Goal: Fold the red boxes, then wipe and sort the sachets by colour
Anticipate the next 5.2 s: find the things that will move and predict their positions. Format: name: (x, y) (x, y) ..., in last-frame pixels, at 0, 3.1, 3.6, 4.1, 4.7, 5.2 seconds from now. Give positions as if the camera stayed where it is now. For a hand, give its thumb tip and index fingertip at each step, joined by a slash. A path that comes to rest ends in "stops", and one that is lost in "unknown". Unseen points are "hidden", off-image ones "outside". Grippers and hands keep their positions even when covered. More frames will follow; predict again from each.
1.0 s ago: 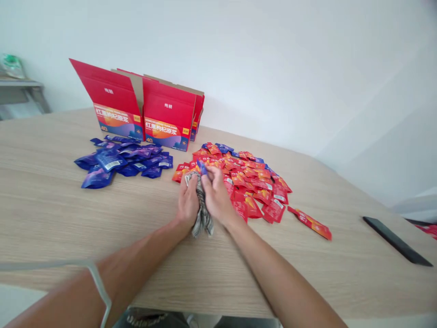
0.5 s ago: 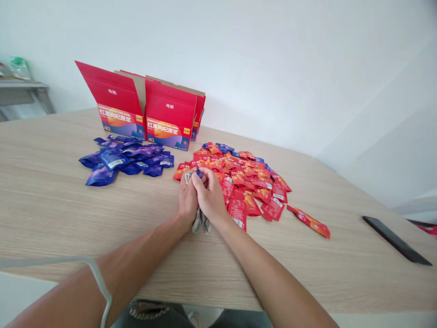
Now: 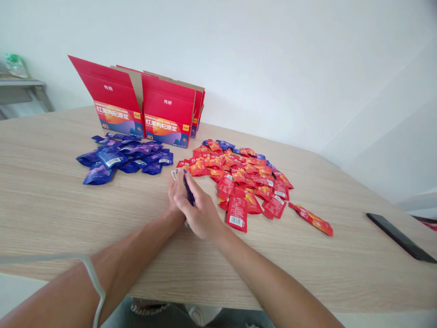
grey striped cloth: (179, 180) (194, 207) (197, 208) (200, 209) (205, 209) (204, 209)
blue sachet: (188, 190) (156, 162) (100, 146) (70, 180) stops
blue sachet: (274, 169) (274, 169) (274, 169) (272, 167) (272, 166) (285, 165)
left hand: (187, 170)/(186, 178) (190, 168)/(192, 169) unknown
right hand: (176, 196)/(177, 173) (184, 160)/(182, 153) (123, 149)/(127, 142) (206, 140)/(204, 138) (268, 167)/(275, 168) (289, 159)/(291, 163)

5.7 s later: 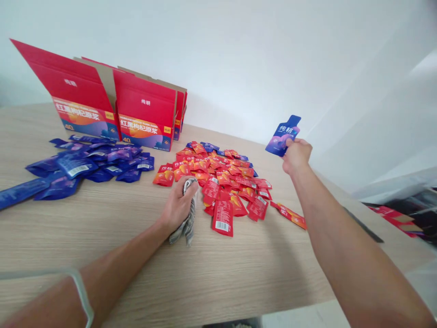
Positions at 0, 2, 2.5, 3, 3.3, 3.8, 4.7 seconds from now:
grey striped cloth: (187, 219) hidden (158, 184) (186, 219) (183, 223) (179, 235) (160, 182)
blue sachet: hidden (202, 180) (165, 199) (186, 179) (180, 179) (177, 189) (171, 206)

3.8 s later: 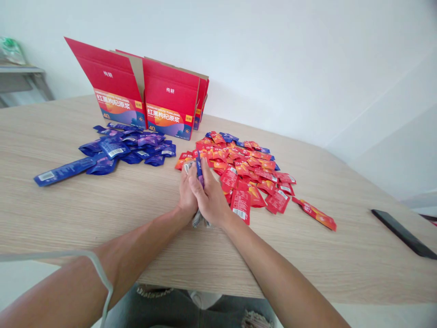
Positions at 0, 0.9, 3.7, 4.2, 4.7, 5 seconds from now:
grey striped cloth: (198, 215) (181, 166) (204, 195) (204, 195) (203, 194) (200, 193)
blue sachet: (199, 170) (193, 186) (126, 170) stops
blue sachet: (276, 167) (276, 167) (276, 167) (274, 162) (284, 152) (204, 160)
left hand: (197, 165)/(200, 170) (188, 159)/(188, 163) (210, 164)/(208, 168) (211, 164)/(210, 168) (207, 163)/(208, 167) (194, 158)/(198, 163)
right hand: (189, 178)/(195, 156) (180, 186)/(182, 164) (277, 153)/(279, 153) (271, 166)/(277, 168) (276, 155)/(284, 148) (204, 170)/(204, 154)

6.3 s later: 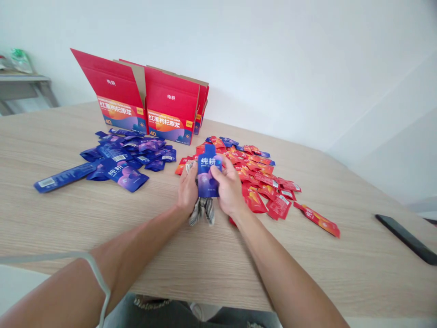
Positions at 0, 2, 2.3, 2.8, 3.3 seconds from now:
grey striped cloth: (202, 209) (198, 211) (179, 174) (197, 192) (188, 189)
blue sachet: (208, 173) (193, 166) (190, 181) (203, 169) (205, 172)
left hand: (196, 161)/(202, 168) (190, 166)/(196, 176) (181, 160)/(183, 170) (194, 162)/(197, 166) (182, 156)/(183, 163)
right hand: (210, 165)/(219, 149) (199, 178)/(193, 162) (183, 189)/(182, 174) (205, 175)/(200, 166) (209, 172)/(210, 156)

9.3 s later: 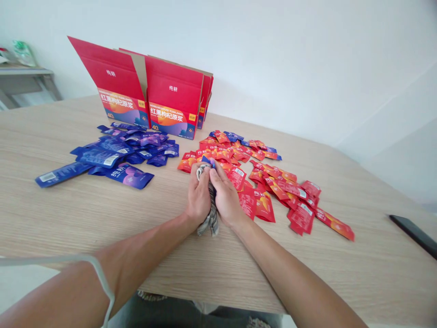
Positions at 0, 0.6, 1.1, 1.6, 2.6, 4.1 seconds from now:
grey striped cloth: (210, 211) (192, 170) (208, 210) (201, 201) (190, 186) (188, 171)
blue sachet: (210, 168) (196, 189) (215, 176) (193, 194) (208, 179) (200, 183)
left hand: (207, 168)/(210, 171) (186, 155)/(188, 165) (203, 161)/(209, 163) unknown
right hand: (209, 168)/(206, 157) (191, 205)/(188, 167) (213, 171)/(215, 153) (179, 215)/(186, 166) (208, 181)/(211, 149) (187, 194)/(193, 165)

